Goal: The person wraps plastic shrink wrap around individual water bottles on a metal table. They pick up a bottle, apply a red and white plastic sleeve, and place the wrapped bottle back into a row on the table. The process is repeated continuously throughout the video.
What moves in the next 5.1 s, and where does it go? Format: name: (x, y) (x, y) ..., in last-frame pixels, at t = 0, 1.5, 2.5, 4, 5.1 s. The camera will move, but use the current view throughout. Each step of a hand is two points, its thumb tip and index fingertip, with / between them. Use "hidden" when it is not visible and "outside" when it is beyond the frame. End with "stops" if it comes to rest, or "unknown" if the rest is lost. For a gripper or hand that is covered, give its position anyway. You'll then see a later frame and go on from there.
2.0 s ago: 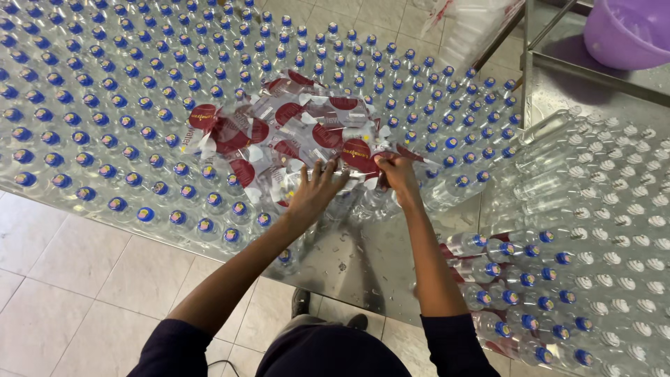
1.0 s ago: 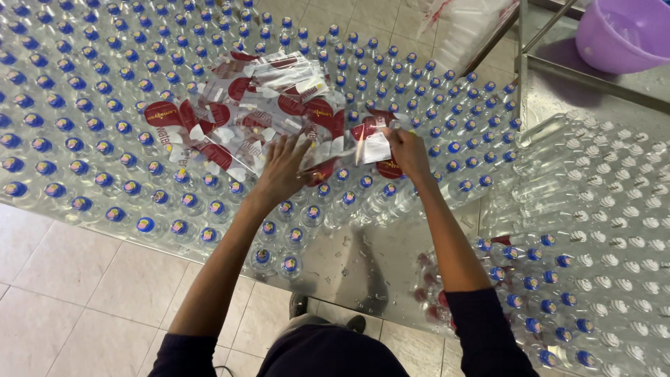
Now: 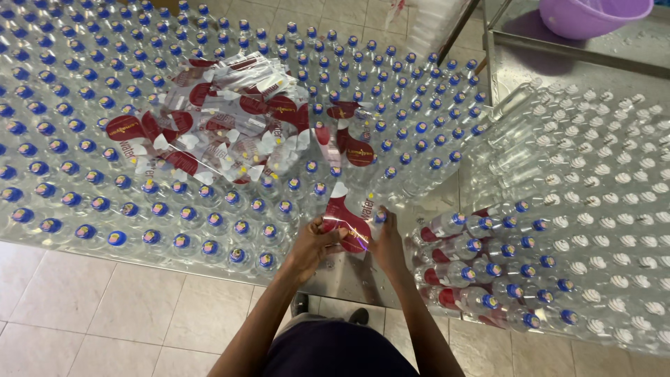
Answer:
red and white plastic sleeve: (349, 218) (396, 216) (395, 234) (408, 249) (428, 250)
red and white plastic sleeve: (328, 145) (328, 145) (328, 145) (328, 145) (342, 156)
blue-capped water bottle: (377, 220) (396, 236) (396, 237) (411, 243) (440, 248)
left hand: (348, 230)/(341, 221) (412, 227)/(394, 207) (401, 246)/(392, 221) (423, 253)/(414, 230) (336, 149)/(330, 145)
right hand: (357, 235)/(378, 206) (411, 222)/(414, 211) (396, 243)/(407, 226) (405, 252)/(399, 265) (365, 239)/(391, 227)

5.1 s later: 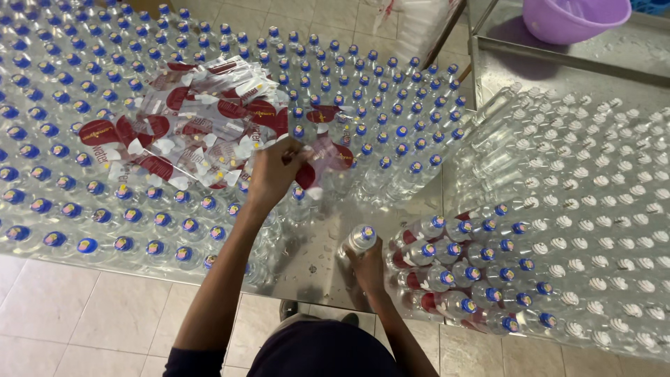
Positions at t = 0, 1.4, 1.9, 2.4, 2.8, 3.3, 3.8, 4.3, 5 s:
red and white plastic sleeve: (317, 162) (381, 226) (391, 217) (376, 227) (372, 236) (373, 240) (365, 249) (369, 250) (400, 235)
blue-capped water bottle: (359, 242) (371, 244) (371, 244) (371, 244) (371, 244) (371, 244) (367, 242) (371, 242) (407, 230)
left hand: (310, 156)/(305, 151) (384, 232)/(368, 211) (377, 226)/(368, 204) (353, 220)/(355, 214) (353, 234)/(360, 224) (358, 256)/(359, 223) (373, 257)/(358, 224) (376, 251)/(368, 226) (406, 237)/(402, 213)
right hand: (344, 246)/(371, 234) (383, 238)/(409, 221) (402, 223)/(413, 207) (398, 226)/(398, 210) (390, 240)/(389, 225) (361, 250)/(376, 230) (359, 263)/(367, 243) (364, 256)/(367, 248) (331, 254)/(331, 248)

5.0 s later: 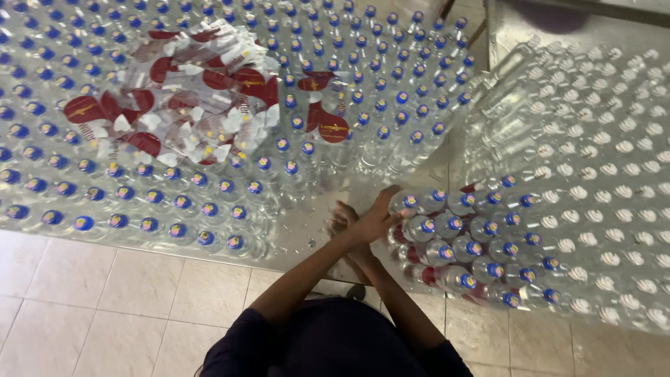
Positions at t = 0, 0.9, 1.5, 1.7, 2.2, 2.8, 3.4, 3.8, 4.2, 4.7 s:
red and white plastic sleeve: (328, 118) (330, 149) (351, 204) (349, 201) (356, 194) (357, 200) (354, 218) stops
left hand: (404, 212)/(401, 187) (330, 165)/(323, 153) (349, 224)/(348, 209) (343, 216)/(346, 207) (352, 216)/(340, 185) (319, 205)/(325, 190) (326, 200)/(329, 189) (339, 197)/(343, 189) (339, 240)/(344, 207) (355, 235)/(344, 200)
right hand: (328, 229)/(328, 224) (344, 245)/(367, 214) (352, 224)/(372, 192) (357, 221)/(373, 193) (365, 200)/(371, 184) (377, 214)/(368, 196) (374, 224)/(361, 202) (373, 229)/(359, 210) (371, 224)/(358, 205) (347, 235)/(360, 213)

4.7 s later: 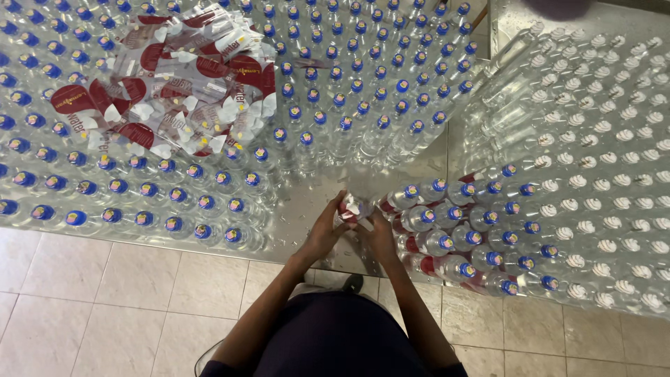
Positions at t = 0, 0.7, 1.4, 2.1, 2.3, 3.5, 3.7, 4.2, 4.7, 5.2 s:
red and white plastic sleeve: (353, 209) (347, 215) (390, 227) (381, 225) stops
red and white plastic sleeve: hidden hidden hidden hidden (213, 124) (346, 215) (353, 207) (357, 207) (358, 220) (354, 222)
blue-capped water bottle: (353, 214) (350, 209) (397, 223) (392, 221) stops
blue-capped water bottle: hidden hidden hidden (309, 164) (327, 213) (350, 231) stops
left hand: (355, 223)/(343, 188) (363, 216)/(355, 195) (414, 234)/(402, 207) (202, 148)/(208, 124) (215, 141)/(221, 122) (345, 229)/(331, 182) (354, 225)/(334, 183) (333, 228)/(337, 216) (329, 221)/(332, 212) (335, 220)/(336, 211)
right hand: (347, 224)/(359, 202) (338, 228)/(352, 211) (368, 270)/(369, 274) (297, 174)/(321, 155) (316, 222)/(342, 202) (365, 225)/(375, 199) (371, 210)/(377, 192) (376, 217)/(376, 201) (382, 226)/(377, 217) (377, 228)/(371, 217)

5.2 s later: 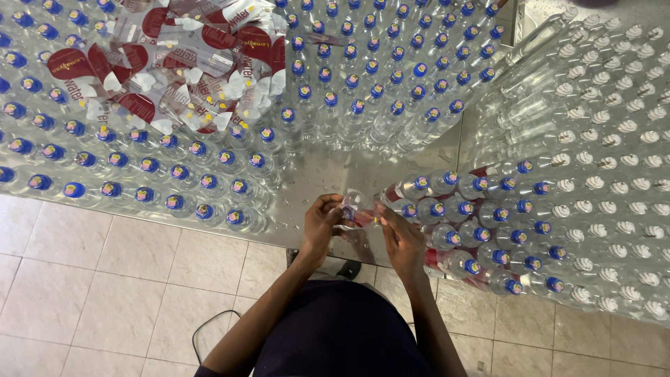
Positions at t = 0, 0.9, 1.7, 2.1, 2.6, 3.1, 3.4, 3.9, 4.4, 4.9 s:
red and white plastic sleeve: (359, 212) (353, 223) (353, 221) (384, 248) (394, 234) stops
red and white plastic sleeve: hidden hidden hidden hidden hidden (192, 110) (186, 104) (225, 116) (336, 183) (319, 174)
blue-capped water bottle: (351, 217) (353, 220) (355, 216) (389, 245) (408, 235) stops
blue-capped water bottle: (245, 220) (245, 220) (245, 220) (245, 220) (268, 217) (257, 221) (310, 207) (329, 199) stops
left hand: (340, 208)/(342, 198) (357, 235)/(347, 196) (363, 224)/(357, 200) (402, 262)/(395, 231) (274, 214)/(274, 199) (179, 127)/(188, 119) (161, 105)/(168, 102) (197, 109)/(201, 107) (322, 193)/(292, 153) (324, 175)/(324, 180)
right hand: (384, 220)/(379, 208) (354, 232)/(360, 215) (344, 228)/(353, 215) (373, 257)/(396, 242) (361, 264)/(367, 261) (234, 230)/(258, 207) (290, 213)/(320, 199) (335, 222)/(358, 199) (352, 201)/(359, 193) (340, 188)/(346, 169)

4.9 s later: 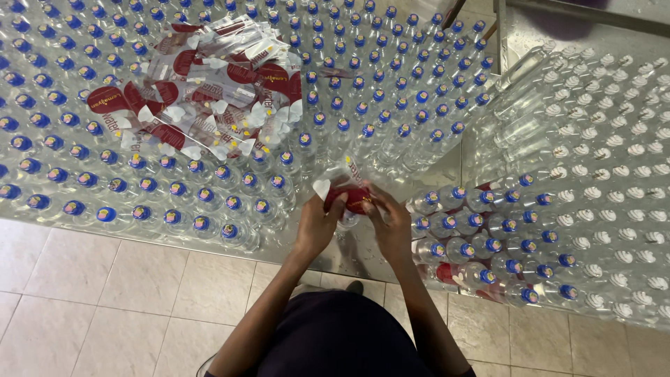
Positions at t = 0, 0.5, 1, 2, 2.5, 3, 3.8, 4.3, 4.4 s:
red and white plastic sleeve: (343, 191) (349, 191) (359, 188) (345, 212) (349, 207) (344, 222) (379, 212) (385, 212) (385, 212)
blue-capped water bottle: (349, 218) (349, 218) (349, 218) (349, 218) (347, 217) (345, 215) (385, 205) (394, 207) (394, 207)
left hand: (349, 191)/(349, 195) (359, 198)/(345, 183) (328, 203)/(333, 196) (329, 202)/(330, 197) (335, 228)/(334, 197) (355, 236)/(337, 196) (387, 216)/(387, 189) (394, 213)/(388, 180) (345, 190)/(350, 168)
right hand: (364, 203)/(369, 185) (356, 203)/(367, 187) (372, 192)/(377, 178) (364, 208)/(361, 201) (342, 221)/(363, 202) (340, 232)/(351, 216) (354, 243)/(352, 243) (417, 313)/(408, 312) (449, 358)/(446, 368)

